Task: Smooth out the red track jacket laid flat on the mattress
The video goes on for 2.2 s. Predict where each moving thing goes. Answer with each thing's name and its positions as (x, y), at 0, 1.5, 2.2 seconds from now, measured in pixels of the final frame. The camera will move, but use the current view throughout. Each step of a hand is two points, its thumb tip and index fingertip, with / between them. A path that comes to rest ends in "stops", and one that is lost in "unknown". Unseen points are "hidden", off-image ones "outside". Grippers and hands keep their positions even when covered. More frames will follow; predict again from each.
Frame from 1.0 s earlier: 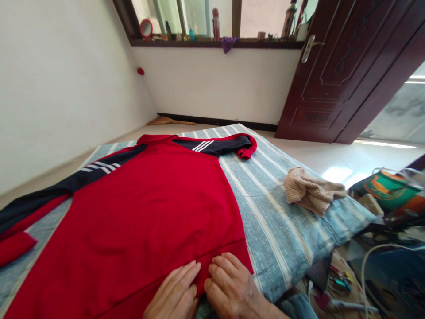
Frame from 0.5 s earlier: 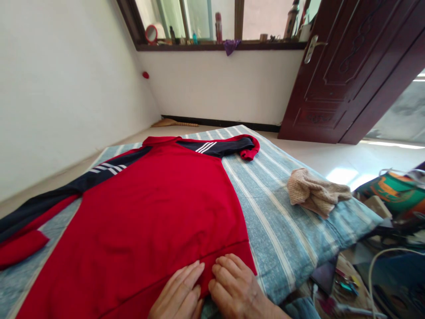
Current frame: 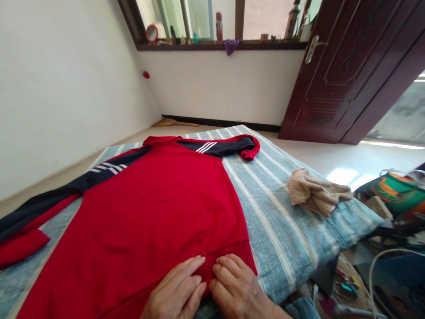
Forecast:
red track jacket: (146, 223) (156, 208) (155, 208)
left hand: (194, 281)/(203, 278) (236, 214)/(221, 196) (230, 202)/(214, 188)

